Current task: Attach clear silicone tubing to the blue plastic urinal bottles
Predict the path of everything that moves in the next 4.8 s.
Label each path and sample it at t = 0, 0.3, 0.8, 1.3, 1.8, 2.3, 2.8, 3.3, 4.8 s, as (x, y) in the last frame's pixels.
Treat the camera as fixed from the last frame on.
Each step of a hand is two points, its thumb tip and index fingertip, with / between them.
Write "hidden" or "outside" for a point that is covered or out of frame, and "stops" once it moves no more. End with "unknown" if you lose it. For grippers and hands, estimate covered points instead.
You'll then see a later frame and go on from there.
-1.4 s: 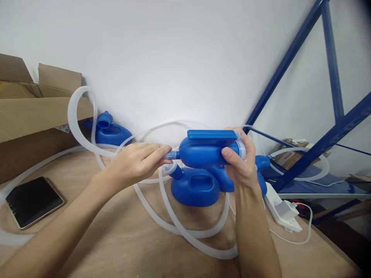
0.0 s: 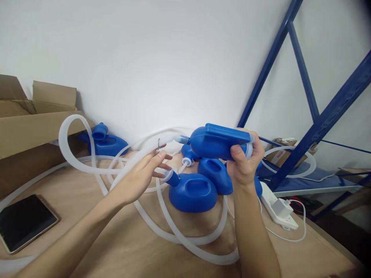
blue urinal funnel with handle: (218, 143) (218, 144) (211, 153) (209, 161) (207, 168) (203, 159) (203, 159) (217, 145) (211, 167)
clear silicone tube: (64, 147) (61, 146) (63, 145) (55, 144) (66, 141) (57, 143) (60, 142) (75, 145) (118, 174)
blue plastic urinal bottle: (192, 193) (192, 193) (192, 193) (192, 193) (192, 193) (192, 193) (192, 193) (192, 193) (180, 212)
small metal wire clip: (159, 144) (154, 145) (160, 154) (168, 159) (173, 162) (168, 154) (169, 156) (183, 146) hidden
left hand: (163, 150)/(171, 157) (162, 149)/(170, 155) (166, 156)/(160, 178) (174, 163)/(164, 187) (181, 167)/(167, 189) (175, 158)/(174, 177) (174, 160)/(169, 180) (163, 156)/(156, 142) (188, 183)/(178, 179)
right hand: (232, 144)/(231, 137) (234, 148)/(231, 137) (226, 161)/(229, 147) (225, 174)/(229, 167) (224, 184)/(223, 182) (214, 174)/(220, 168) (215, 173)/(224, 166) (230, 146)/(233, 133) (187, 199)/(191, 191)

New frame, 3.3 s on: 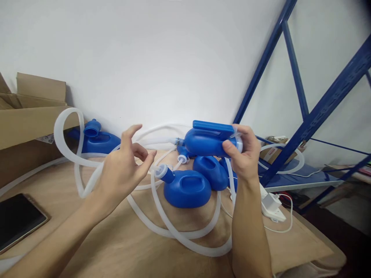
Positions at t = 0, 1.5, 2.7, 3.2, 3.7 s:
blue urinal funnel with handle: (211, 141) (205, 163) stops
clear silicone tube: (60, 139) (110, 171) (136, 189) (166, 221) (166, 221)
blue plastic urinal bottle: (187, 189) (174, 208) (201, 188) (194, 185) (195, 187)
left hand: (156, 152)/(149, 138) (182, 179)/(173, 176) (130, 165)/(132, 153) (104, 160)/(93, 156) (104, 158)/(97, 152)
right hand: (222, 142)/(226, 129) (181, 194)/(185, 187) (214, 179)/(214, 181) (197, 174)/(206, 174) (146, 179)/(148, 170)

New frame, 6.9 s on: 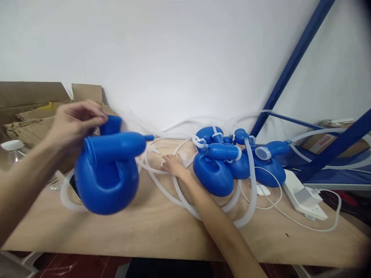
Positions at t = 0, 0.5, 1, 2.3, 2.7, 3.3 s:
blue plastic urinal bottle: (107, 179) (141, 220) (131, 206) (136, 186) stops
blue urinal funnel with handle: (116, 147) (152, 172) (141, 166) (151, 164) (154, 163) (157, 162)
white silicone ring: hidden hidden hidden (175, 150) (176, 167) (174, 166)
left hand: (113, 118)/(102, 116) (159, 156)/(155, 152) (121, 154)/(130, 157) (142, 181)/(148, 174) unknown
right hand: (159, 165)/(160, 156) (164, 166)/(161, 157) (161, 168)/(166, 166) (173, 153)/(175, 156) (172, 167)/(166, 161) (173, 165)/(162, 163)

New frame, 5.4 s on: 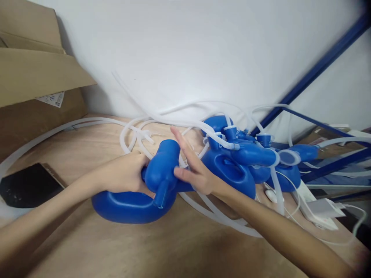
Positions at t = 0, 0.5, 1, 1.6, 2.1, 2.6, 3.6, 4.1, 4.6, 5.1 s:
blue plastic urinal bottle: (132, 202) (128, 224) (131, 236) (143, 273) stops
blue urinal funnel with handle: (163, 167) (161, 165) (163, 167) (163, 168) (153, 136) (205, 150) (215, 169) (220, 171) (212, 168) (210, 167)
white silicone ring: hidden hidden hidden (178, 152) (197, 136) (260, 148) (288, 165) (300, 172) (305, 176) (296, 174)
left hand: (159, 197)/(155, 182) (160, 198)/(148, 187) (158, 201)/(159, 146) (175, 186)/(166, 145) (162, 155)/(151, 116) (205, 186)/(197, 120) (202, 196)/(234, 147) (202, 195)/(240, 148) (194, 188)/(237, 155) (200, 190)/(232, 163)
right hand: (171, 169)/(170, 127) (171, 160)/(170, 158) (173, 150)/(170, 148) (172, 138)/(159, 132) (195, 123)/(183, 121) (281, 117)/(239, 97) (332, 141)/(237, 108) unknown

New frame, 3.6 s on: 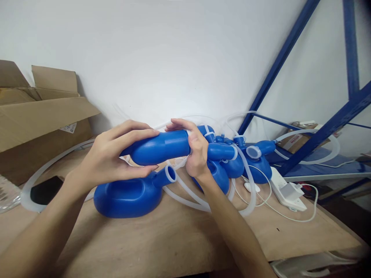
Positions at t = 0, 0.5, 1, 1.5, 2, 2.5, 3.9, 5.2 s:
blue urinal funnel with handle: (159, 148) (161, 148) (160, 148) (161, 149) (170, 156) (173, 164) (159, 145) (170, 157)
white silicone ring: (190, 142) (192, 143) (190, 144) (190, 144) (199, 155) (201, 164) (171, 137) (188, 152)
translucent cap with strap: hidden hidden hidden hidden hidden hidden (176, 159) (191, 150)
left hand: (157, 163)/(163, 136) (158, 164)/(163, 136) (156, 162)/(164, 139) (160, 164)/(167, 145) (162, 166)/(174, 157) (168, 174)/(179, 168) (165, 149)/(158, 137) (168, 168)/(177, 148)
right hand: (190, 129)/(169, 121) (201, 131)/(171, 123) (208, 124)/(165, 116) (194, 125)/(165, 119) (205, 117)/(181, 100) (210, 122)/(167, 121) (167, 158)/(168, 155) (193, 122)/(200, 102)

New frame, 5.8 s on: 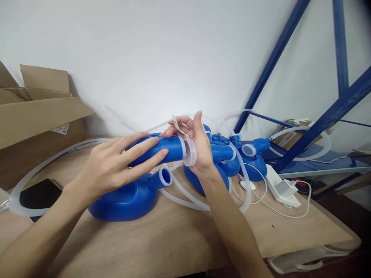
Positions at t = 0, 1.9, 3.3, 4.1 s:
blue urinal funnel with handle: (158, 151) hidden (115, 128) (123, 129)
translucent cap with strap: (190, 151) (178, 158) (133, 100) (138, 99)
right hand: (202, 105)/(170, 125) (200, 146)/(181, 92) (161, 160)/(155, 135) (161, 137)/(157, 137)

